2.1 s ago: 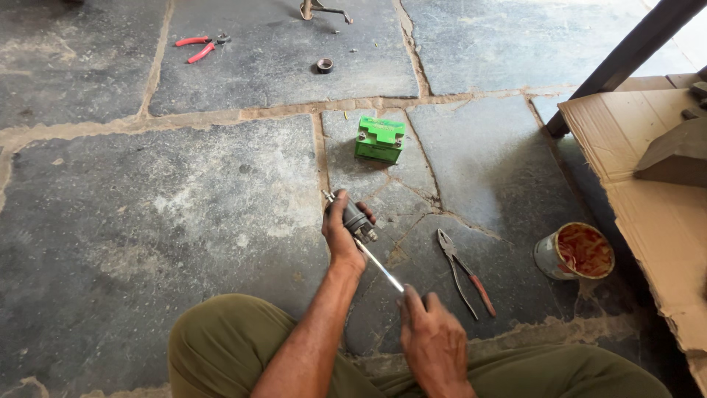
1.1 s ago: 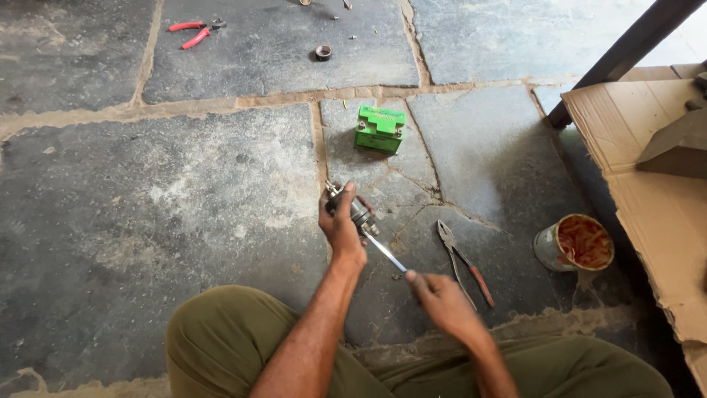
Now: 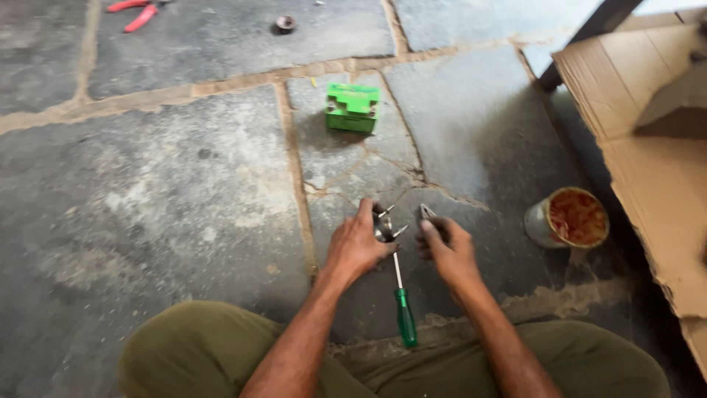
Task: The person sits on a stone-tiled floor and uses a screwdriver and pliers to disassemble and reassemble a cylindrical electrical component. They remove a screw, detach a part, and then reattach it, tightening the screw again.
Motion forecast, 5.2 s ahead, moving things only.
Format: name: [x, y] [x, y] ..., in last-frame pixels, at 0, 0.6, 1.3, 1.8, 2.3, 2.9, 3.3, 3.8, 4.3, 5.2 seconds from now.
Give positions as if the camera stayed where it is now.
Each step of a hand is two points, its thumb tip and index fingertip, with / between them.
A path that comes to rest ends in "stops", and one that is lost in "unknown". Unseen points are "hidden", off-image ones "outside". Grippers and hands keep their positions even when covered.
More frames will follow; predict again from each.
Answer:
black cylindrical solenoid: [380, 226] [355, 214] [357, 213] [351, 217] [358, 219] [369, 228] [371, 229] [373, 230] [373, 229] [377, 237]
left hand: [395, 246]/[376, 212] [360, 183]/[354, 182] [345, 184]/[361, 195] [326, 192]/[351, 202] [345, 189]/[359, 201] [369, 204]/[373, 217] [379, 210]/[379, 222] [381, 209]/[361, 219] [380, 213]/[356, 218] [375, 205]/[362, 206]
right hand: [423, 226]/[419, 227] [387, 266]/[387, 254] [379, 272]/[379, 264] [403, 226]/[398, 216] [403, 227]/[398, 218] [386, 233]/[386, 223] [384, 237]/[388, 229] [387, 237]/[391, 231] [388, 238]/[396, 224] [399, 227]/[386, 222]

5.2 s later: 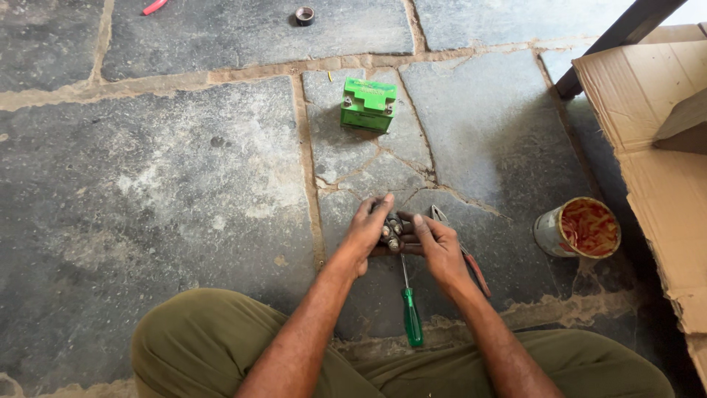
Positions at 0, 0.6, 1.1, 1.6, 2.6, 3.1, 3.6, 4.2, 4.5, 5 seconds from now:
black cylindrical solenoid: [390, 229] [395, 222] [387, 218] [380, 214] [376, 207] [378, 207] [380, 206] [394, 211] [395, 213] [389, 211]
small metal screw: hidden hidden hidden [426, 212] [411, 219] [425, 225] hidden hidden hidden hidden
left hand: [390, 197]/[375, 197] [402, 199]/[401, 200] [396, 200]/[379, 196] [371, 193]/[390, 203] [358, 187]/[389, 195] [362, 188]/[386, 194] [364, 185]/[389, 193] [375, 192]/[403, 204] [377, 195]/[402, 205] [371, 195]/[401, 203]
right hand: [414, 220]/[400, 214] [414, 212]/[414, 206] [405, 232]/[403, 218] [433, 213]/[428, 203] [417, 222]/[414, 214] [433, 228]/[430, 221] [438, 229]/[436, 220] [413, 223]/[417, 214] [414, 222]/[419, 216] [407, 225]/[413, 211]

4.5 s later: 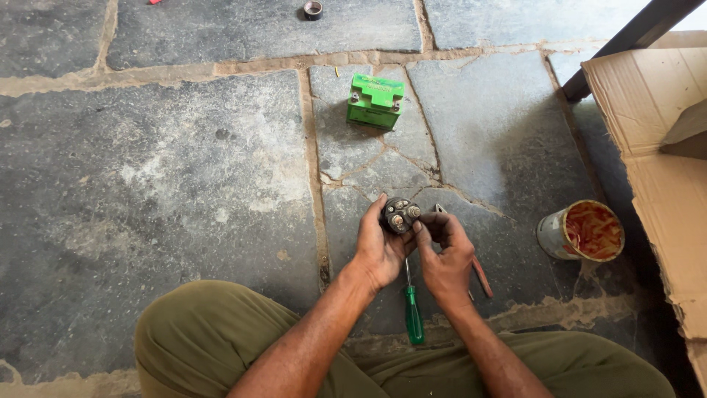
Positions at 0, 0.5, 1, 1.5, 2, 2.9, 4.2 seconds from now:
right hand: [418, 225]/[423, 219] [411, 228]/[417, 215] [413, 231]/[415, 222] [409, 242]/[417, 211] [401, 232]/[409, 209] [406, 230]/[408, 211] [412, 227]/[414, 216]

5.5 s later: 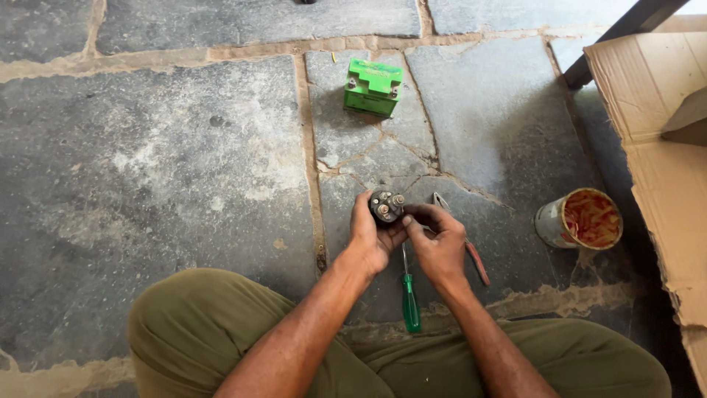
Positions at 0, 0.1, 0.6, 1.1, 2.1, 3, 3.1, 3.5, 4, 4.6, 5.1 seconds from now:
black cylindrical solenoid: [386, 208] [387, 208] [391, 211] [392, 208] [394, 209] [399, 212] [402, 207] [424, 198] [419, 202] [400, 211] [372, 213]
left hand: [367, 191]/[396, 200] [369, 192]/[397, 202] [375, 192]/[401, 203] [375, 191]/[400, 201] [376, 190]/[405, 204] [384, 183]/[408, 212] [384, 182]/[407, 215] [419, 209]/[415, 217] [433, 226]/[384, 174] [383, 178]/[382, 190] [363, 182]/[362, 191]
right hand: [406, 217]/[408, 208] [408, 217]/[410, 208] [408, 221]/[413, 212] [409, 218]/[414, 213] [410, 220]/[416, 214] [405, 224]/[408, 192] [408, 220]/[410, 188] [446, 205]/[444, 192] [446, 210]/[443, 208] [419, 222]/[415, 219] [391, 232]/[397, 215]

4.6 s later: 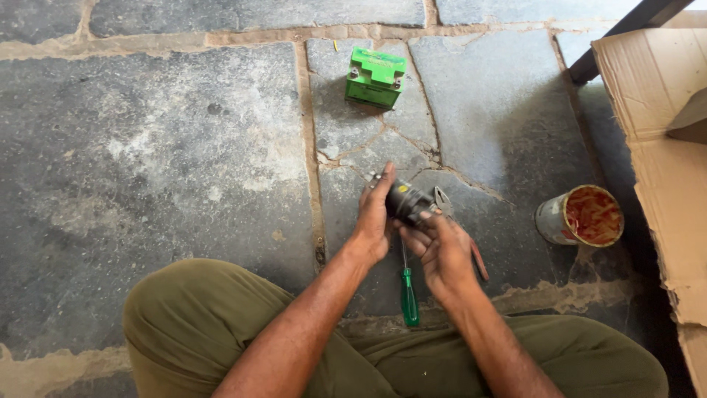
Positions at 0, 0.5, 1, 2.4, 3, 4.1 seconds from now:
black cylindrical solenoid: [407, 202] [379, 204] [386, 206] stops
left hand: [391, 169]/[388, 181] [370, 172]/[368, 182] [381, 176]/[371, 179] [374, 173]/[378, 183] stops
right hand: [426, 214]/[421, 212] [399, 223]/[405, 206] [395, 227]/[400, 221] [419, 216]/[415, 211] [418, 220]/[415, 206] [425, 222]/[418, 217]

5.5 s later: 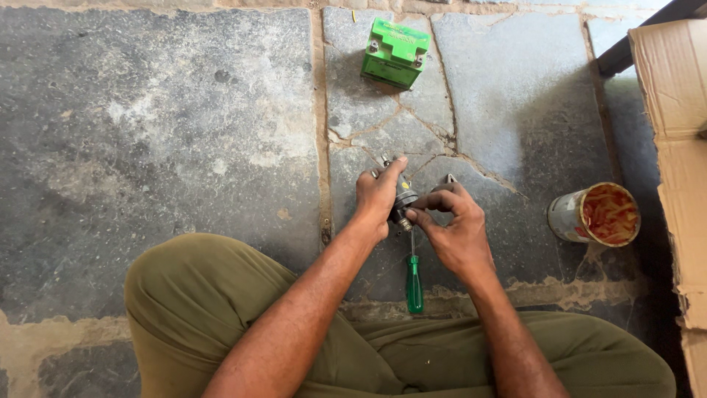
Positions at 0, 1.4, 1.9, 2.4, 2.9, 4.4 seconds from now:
black cylindrical solenoid: [402, 197] [401, 201] [373, 165] [356, 149] stops
green-handled screwdriver: [413, 255] [413, 255] [419, 254] [457, 271] [391, 292] [399, 282]
left hand: [401, 162]/[392, 175] [394, 161]/[396, 175] [346, 126]/[377, 142] [309, 120]/[358, 124] [294, 132]/[356, 120] [308, 130]/[357, 117]
right hand: [411, 214]/[418, 205] [403, 208]/[408, 187] [404, 264]/[429, 235] [445, 288]/[459, 251] [388, 301]/[396, 260] [397, 289]/[403, 251]

